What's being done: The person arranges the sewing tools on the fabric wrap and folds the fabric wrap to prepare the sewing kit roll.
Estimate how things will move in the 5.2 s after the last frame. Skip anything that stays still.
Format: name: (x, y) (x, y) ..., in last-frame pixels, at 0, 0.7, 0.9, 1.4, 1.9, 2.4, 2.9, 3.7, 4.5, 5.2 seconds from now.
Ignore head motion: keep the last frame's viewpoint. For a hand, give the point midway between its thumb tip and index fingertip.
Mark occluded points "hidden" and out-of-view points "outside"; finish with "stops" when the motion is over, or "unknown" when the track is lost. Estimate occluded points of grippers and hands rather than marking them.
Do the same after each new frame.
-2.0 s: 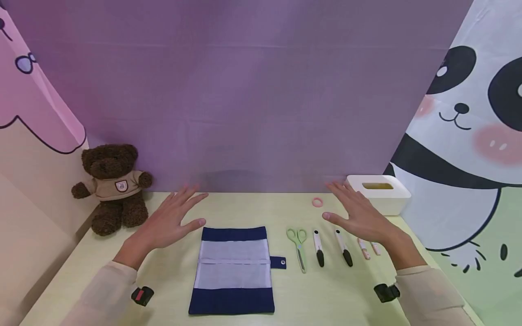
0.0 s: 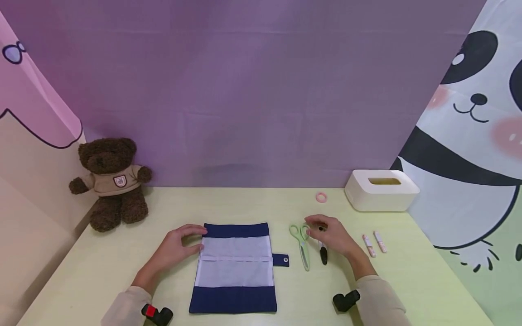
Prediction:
light green scissors: (303, 244) (302, 243) (302, 243) (299, 241) (298, 235) (292, 234) (265, 224) (226, 227) (217, 230) (214, 242)
right hand: (314, 223) (311, 225) (311, 227) (312, 227) (311, 218) (306, 216) (282, 208) (245, 209) (236, 213) (232, 223)

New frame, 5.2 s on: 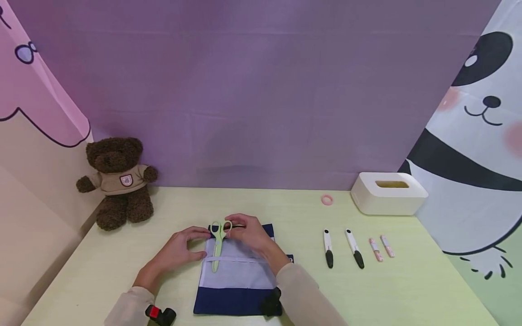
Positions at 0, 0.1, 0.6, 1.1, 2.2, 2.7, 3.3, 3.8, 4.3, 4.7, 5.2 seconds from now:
light green scissors: (219, 243) (219, 244) (218, 250) (217, 257) (215, 261) stops
right hand: (237, 224) (237, 225) (236, 231) (234, 237) (233, 241) (234, 241) (235, 244) (234, 246) (240, 242) (268, 233) (322, 222)

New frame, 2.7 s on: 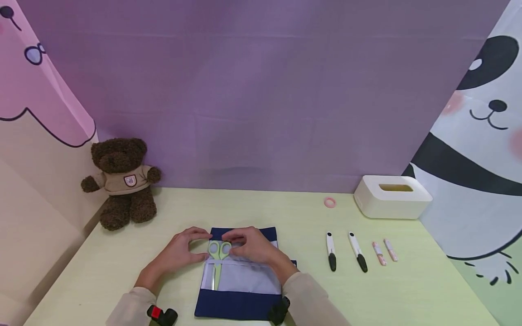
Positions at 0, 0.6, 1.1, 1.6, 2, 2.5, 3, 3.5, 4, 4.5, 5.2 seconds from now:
left hand: (223, 242) (223, 243) (222, 242) (223, 242) (222, 243) (222, 243) (222, 243) (223, 234) (226, 231) unknown
right hand: (237, 243) (237, 245) (236, 247) (242, 243) (270, 235) (325, 224) (336, 226) (335, 228) (333, 230) (331, 232) (329, 232)

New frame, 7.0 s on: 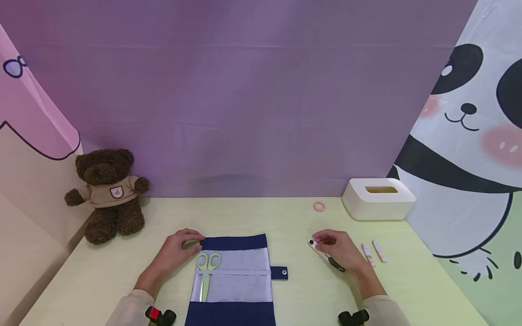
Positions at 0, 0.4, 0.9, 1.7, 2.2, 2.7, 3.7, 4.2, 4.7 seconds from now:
white thread snips with black cap: (326, 255) (322, 254) (304, 241) (240, 243) (230, 248) (226, 257) (223, 271) (223, 277) (223, 280)
right hand: (322, 239) (321, 233) (312, 221) (253, 222) (244, 228) (238, 236) (236, 248) (235, 253) (236, 257)

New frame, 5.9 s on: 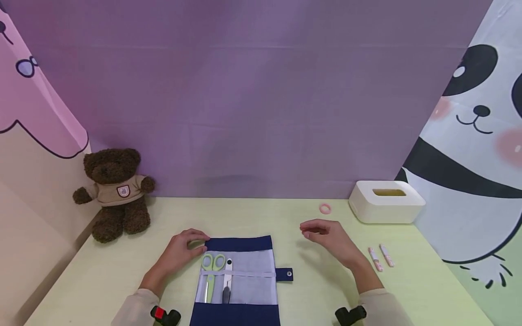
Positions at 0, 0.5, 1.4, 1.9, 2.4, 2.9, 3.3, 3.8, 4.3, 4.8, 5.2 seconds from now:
white thread snips with black cap: (354, 258) (354, 258) (354, 258) (354, 257) (356, 258) (357, 257) (350, 254) (328, 242) (290, 239) (253, 245) (244, 250)
right hand: (310, 228) (352, 228) (357, 237) (354, 238) (353, 239) (352, 239) (347, 234) (331, 222) (297, 220) (263, 224) (256, 229)

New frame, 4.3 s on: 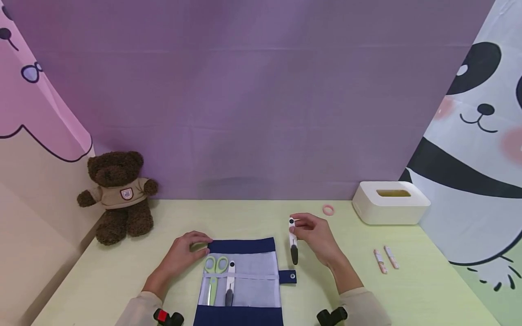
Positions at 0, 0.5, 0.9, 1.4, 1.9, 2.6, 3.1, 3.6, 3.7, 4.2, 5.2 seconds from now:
white thread snips with black cap: (293, 241) (255, 246) (247, 252) (246, 254) (244, 263) (243, 270) (243, 281) (243, 283) stops
right hand: (300, 222) (266, 226) (258, 231) (256, 236) (255, 243) (254, 250) (254, 257) (254, 260) (254, 261) (254, 262) (259, 252)

